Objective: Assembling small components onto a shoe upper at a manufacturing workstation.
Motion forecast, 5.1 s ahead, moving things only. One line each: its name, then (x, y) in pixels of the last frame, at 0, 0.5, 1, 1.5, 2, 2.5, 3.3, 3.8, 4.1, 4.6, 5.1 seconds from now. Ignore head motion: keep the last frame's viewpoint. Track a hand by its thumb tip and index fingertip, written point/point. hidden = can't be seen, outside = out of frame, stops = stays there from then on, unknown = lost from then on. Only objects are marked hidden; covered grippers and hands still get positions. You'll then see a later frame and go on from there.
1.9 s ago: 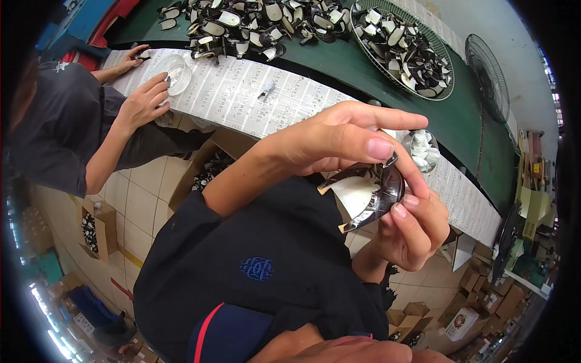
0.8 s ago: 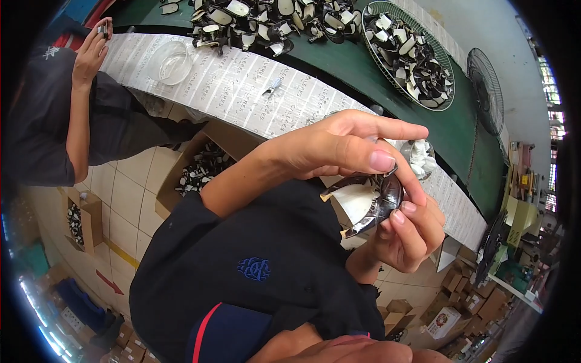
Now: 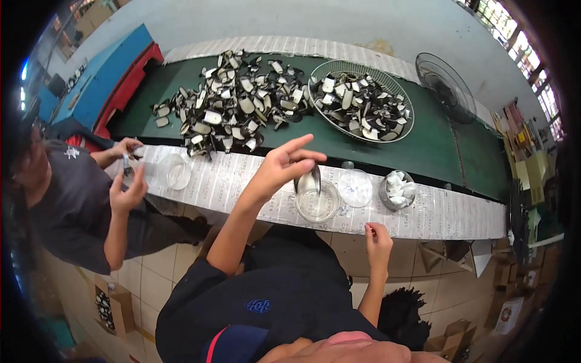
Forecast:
black and cream shoe upper: (308, 180) (396, 53) (385, 87) hidden hidden hidden hidden hidden hidden hidden hidden
black and cream shoe upper: hidden hidden hidden hidden hidden hidden hidden (255, 130) (263, 170) (257, 187) (269, 202)
small metal clip tool: hidden hidden hidden hidden (260, 180) (286, 177) (336, 193) (380, 222) (381, 226) (355, 220) (325, 218)
black and cream shoe upper: hidden hidden hidden hidden hidden hidden hidden (263, 135) (270, 150) stops
left hand: (310, 165)/(310, 135) (410, 65)/(391, 24) (396, 100)/(383, 63) (249, 159)/(244, 151) (251, 182)/(244, 177) (270, 188)/(271, 181) (296, 181)/(294, 166) (259, 133)/(258, 127) (262, 169)/(257, 163) (256, 193)/(251, 184) (261, 209)/(262, 198)
right hand: (371, 227)/(372, 226) (373, 216)/(373, 215) (371, 219)/(371, 221) (374, 217)/(374, 216) (355, 206)/(351, 204) (279, 203)/(281, 192) (344, 203)/(346, 191) (389, 232)/(390, 221) (387, 237)/(387, 233) (364, 225)/(362, 221) (335, 220)/(333, 216)

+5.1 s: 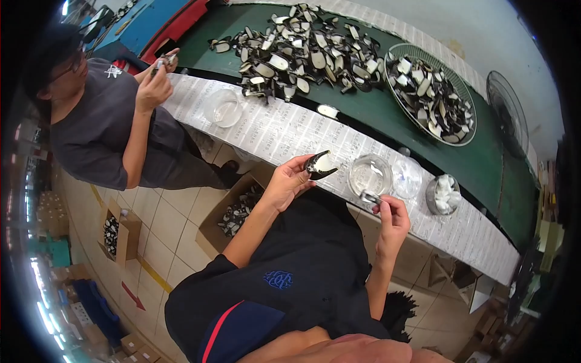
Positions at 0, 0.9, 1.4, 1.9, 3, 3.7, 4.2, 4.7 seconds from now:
black and cream shoe upper: (320, 164) (354, 196) (352, 196) (353, 196) (353, 198) stops
small metal clip tool: (370, 198) (364, 203) (366, 211) (364, 200) (388, 200) (384, 207) (366, 199) (370, 198)
left hand: (311, 170)/(314, 158) (345, 201)/(349, 190) (343, 200)/(347, 190) (344, 201)/(349, 193) (342, 200)/(347, 195) (343, 201)/(348, 196) (346, 205)/(351, 197) (348, 207)/(352, 198)
right hand: (384, 204)/(383, 199) (367, 213)/(373, 206) (377, 217)/(380, 210) (370, 208)/(376, 201) (398, 205)/(401, 201) (398, 207)/(398, 204) (372, 206)/(378, 199) (378, 201)/(384, 196)

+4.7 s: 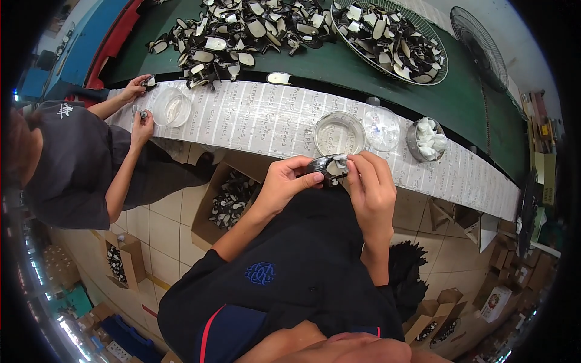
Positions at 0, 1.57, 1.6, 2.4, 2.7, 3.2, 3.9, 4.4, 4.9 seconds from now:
black and cream shoe upper: (328, 169) (328, 164) (324, 161) (314, 144) (319, 146) (315, 146) (307, 145) stops
small metal clip tool: (340, 163) (359, 156) (355, 154) (343, 131) (352, 133) (355, 135) (359, 143) (323, 151) (318, 152)
left hand: (320, 178)/(323, 165) (312, 165)/(320, 159) (310, 165)/(317, 158) (303, 146)/(311, 142) (307, 148)/(315, 143) (306, 148)/(314, 141) (295, 149)/(299, 146) stops
right hand: (350, 165)/(355, 158) (376, 153)/(377, 150) (373, 151)/(373, 148) (359, 125)/(355, 121) (367, 127)/(363, 123) (370, 133)/(365, 129) (371, 138)/(367, 141) (339, 147)/(343, 146) (329, 146)/(333, 145)

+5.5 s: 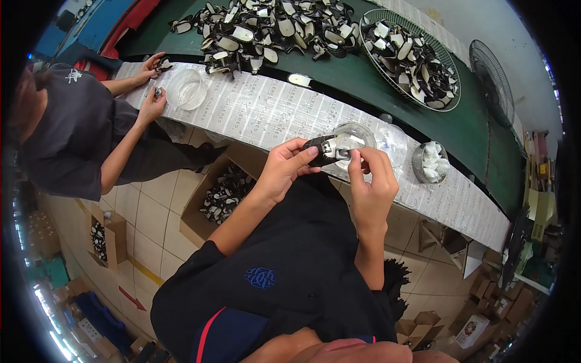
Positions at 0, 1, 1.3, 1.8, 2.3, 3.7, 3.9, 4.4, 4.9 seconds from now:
black and cream shoe upper: (322, 151) (326, 152) (326, 151) (328, 154) (330, 156) stops
small metal clip tool: (344, 153) (348, 155) (371, 151) (388, 159) (388, 162) (363, 156) stops
left hand: (312, 148)/(317, 148) (314, 148)/(320, 149) (314, 148)/(320, 149) (316, 149)/(322, 150) (323, 152)/(324, 155) (325, 154)/(328, 155) unknown
right hand: (355, 155)/(359, 154) (359, 157)/(365, 155) (385, 153)/(388, 154) (401, 162)/(401, 164) (402, 163)/(399, 164) (380, 151)/(375, 156) (379, 153)/(374, 158) stops

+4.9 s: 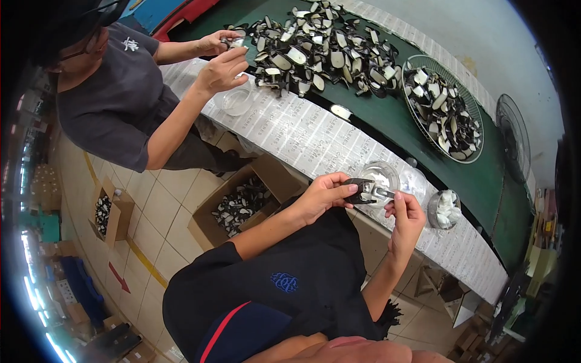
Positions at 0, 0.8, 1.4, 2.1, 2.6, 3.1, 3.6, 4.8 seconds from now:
small metal clip tool: (384, 193) (379, 188) (376, 191) (391, 190) (376, 192) (380, 192) (398, 193) hidden
right hand: (399, 193)/(394, 194) (379, 188)/(382, 189) (378, 192)/(383, 193) (393, 193)/(398, 196) (379, 189)/(384, 190) (382, 193)/(387, 195) (399, 196)/(404, 198) unknown

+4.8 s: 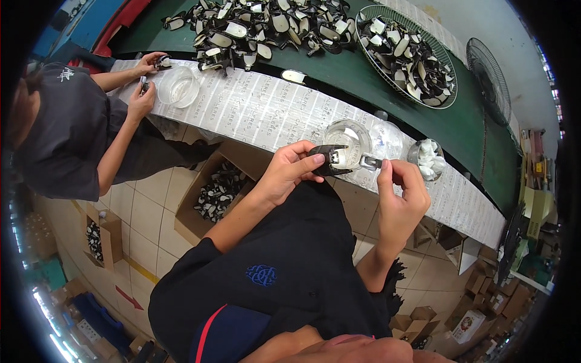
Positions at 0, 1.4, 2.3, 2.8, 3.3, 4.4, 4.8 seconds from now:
black and cream shoe upper: (330, 160) (311, 160) (278, 153) (282, 154) (261, 149) (299, 141) (307, 140)
small metal clip tool: hidden (352, 145) (304, 93) (308, 80) (214, 88) stops
small metal clip tool: (144, 85) (144, 85) (144, 85) (144, 85) (261, 113) (415, 181) (398, 190)
left hand: (320, 157)/(322, 158) (302, 158)/(305, 157) (270, 154)/(275, 151) (274, 153)/(278, 152) (245, 156)/(252, 149) (285, 143)/(292, 137) (294, 143)/(300, 138)

